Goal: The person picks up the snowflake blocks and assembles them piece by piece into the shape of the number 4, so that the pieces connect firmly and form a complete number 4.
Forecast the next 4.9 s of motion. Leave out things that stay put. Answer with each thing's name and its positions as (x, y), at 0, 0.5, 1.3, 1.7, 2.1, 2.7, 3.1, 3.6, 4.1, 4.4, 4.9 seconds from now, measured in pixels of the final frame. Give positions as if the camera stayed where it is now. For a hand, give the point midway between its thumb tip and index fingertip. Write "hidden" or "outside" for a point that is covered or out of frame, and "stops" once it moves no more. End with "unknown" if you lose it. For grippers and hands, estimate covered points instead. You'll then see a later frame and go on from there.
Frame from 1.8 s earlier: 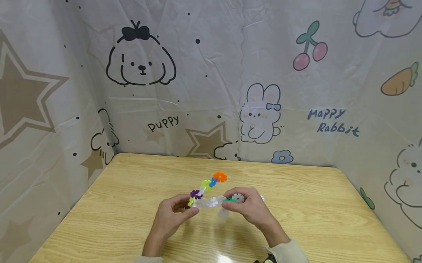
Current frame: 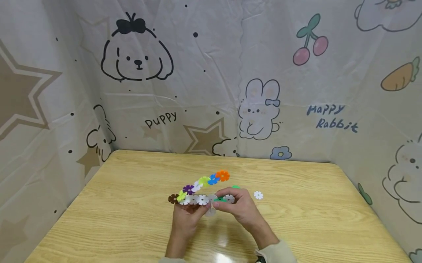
multicolored snowflake block assembly: (202, 197) (201, 197) (195, 197) (194, 198) (193, 198) (193, 198) (192, 198) (192, 198) (192, 199) (194, 198) (196, 199)
white snowflake block: (258, 195) (258, 195) hidden hidden hidden (257, 194) (257, 194) (258, 194) (258, 194) (257, 194) (248, 188)
left hand: (206, 197) (204, 197) (197, 197) (196, 198) (197, 197) (195, 197) (194, 197) (194, 197) (194, 198) (195, 198) (198, 199)
right hand: (213, 199) (212, 199) (228, 192) (241, 187) (249, 186) (256, 191) (257, 195) (257, 194) (258, 197) (257, 195) (249, 190)

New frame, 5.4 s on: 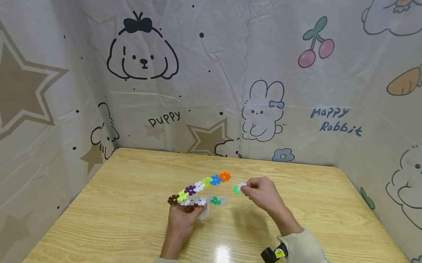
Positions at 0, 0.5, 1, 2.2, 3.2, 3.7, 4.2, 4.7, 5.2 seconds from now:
multicolored snowflake block assembly: (201, 198) (203, 197) (207, 197) (210, 198) (211, 198) (209, 196) (206, 196) (203, 196) (202, 197)
white snowflake block: (242, 188) (233, 188) (227, 189) (220, 191) (219, 193) (217, 192) (215, 191) (212, 191) (211, 192)
left hand: (203, 199) (205, 198) (208, 198) (211, 196) (212, 197) (211, 197) (208, 197) (206, 197) (205, 199)
right hand: (242, 189) (233, 190) (228, 191) (220, 191) (224, 195) (218, 193) (225, 189) (231, 187) (234, 186)

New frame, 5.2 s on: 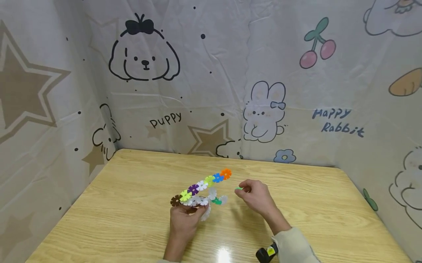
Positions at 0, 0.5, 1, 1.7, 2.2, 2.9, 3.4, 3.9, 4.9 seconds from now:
right hand: (236, 188) (238, 188) (241, 188) (237, 190) (238, 190) (240, 192) (242, 194) (239, 191) (234, 188)

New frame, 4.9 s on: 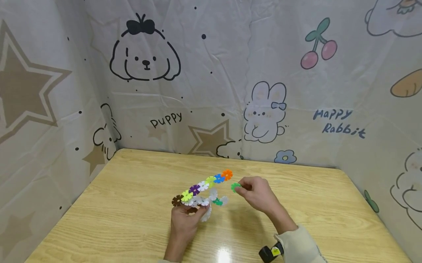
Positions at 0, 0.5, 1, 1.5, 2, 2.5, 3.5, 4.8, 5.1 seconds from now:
white snowflake block: (214, 194) (215, 194) (217, 195) (217, 195) (218, 195) (219, 195) (219, 195) stops
green snowflake block: (235, 187) (232, 187) (229, 187) (227, 187) stops
right hand: (234, 189) (230, 189) (229, 190) (227, 190) (223, 188) (223, 186) (223, 189) (227, 192) (227, 192)

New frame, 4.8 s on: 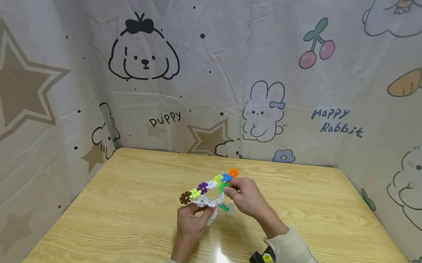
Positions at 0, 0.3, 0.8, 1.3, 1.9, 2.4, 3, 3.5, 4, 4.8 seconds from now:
multicolored snowflake block assembly: (211, 199) (210, 199) (207, 197) (208, 197) (213, 197) (218, 195) (226, 198) (227, 202) (227, 205) (228, 207)
white snowflake block: (221, 197) (220, 196) (217, 194) (218, 193) (224, 194) (229, 191) (237, 195) (238, 200) (237, 202) (236, 204)
green snowflake block: (224, 188) (223, 187) (220, 185) (221, 183) (227, 185) (232, 183) (239, 186) (239, 190) (237, 194) (236, 196)
right hand: (225, 190) (225, 190) (221, 190) (219, 195) (220, 201) (226, 197) (235, 200) (237, 207) (236, 210) (237, 211)

